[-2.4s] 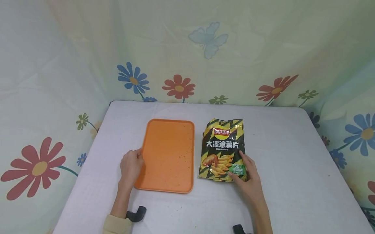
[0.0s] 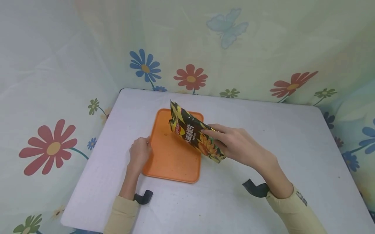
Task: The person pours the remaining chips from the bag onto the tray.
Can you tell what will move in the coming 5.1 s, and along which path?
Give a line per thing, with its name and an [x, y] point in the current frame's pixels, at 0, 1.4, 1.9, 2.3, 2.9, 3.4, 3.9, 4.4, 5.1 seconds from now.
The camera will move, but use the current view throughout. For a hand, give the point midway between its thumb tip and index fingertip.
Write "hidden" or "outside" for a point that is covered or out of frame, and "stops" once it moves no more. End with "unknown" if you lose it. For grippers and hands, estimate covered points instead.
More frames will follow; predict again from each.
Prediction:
black and yellow chip bag: [195, 133] [195, 131] [195, 132] [198, 136] [199, 139] [199, 139] [199, 136] [197, 134] [196, 133]

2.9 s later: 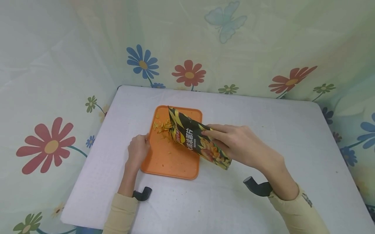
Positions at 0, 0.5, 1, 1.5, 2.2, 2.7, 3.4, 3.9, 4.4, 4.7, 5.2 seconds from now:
black and yellow chip bag: [197, 136] [197, 136] [197, 133] [195, 132] [194, 130] [197, 131] [200, 138] [202, 133] [208, 133] [216, 129] [228, 129]
right hand: [216, 139] [218, 138] [218, 136] [218, 135] [220, 136] [222, 134] [221, 134] [225, 135] [235, 139] [242, 139] [254, 142]

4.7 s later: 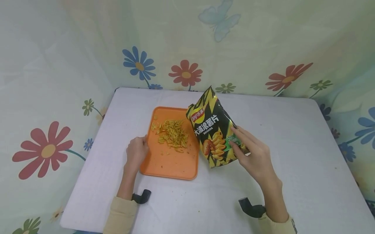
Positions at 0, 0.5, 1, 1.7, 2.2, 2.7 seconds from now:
black and yellow chip bag: [213, 129] [225, 128] [242, 131] [263, 128] [260, 126] [248, 123]
right hand: [239, 138] [251, 140] [266, 143] [284, 140] [279, 136] [259, 140]

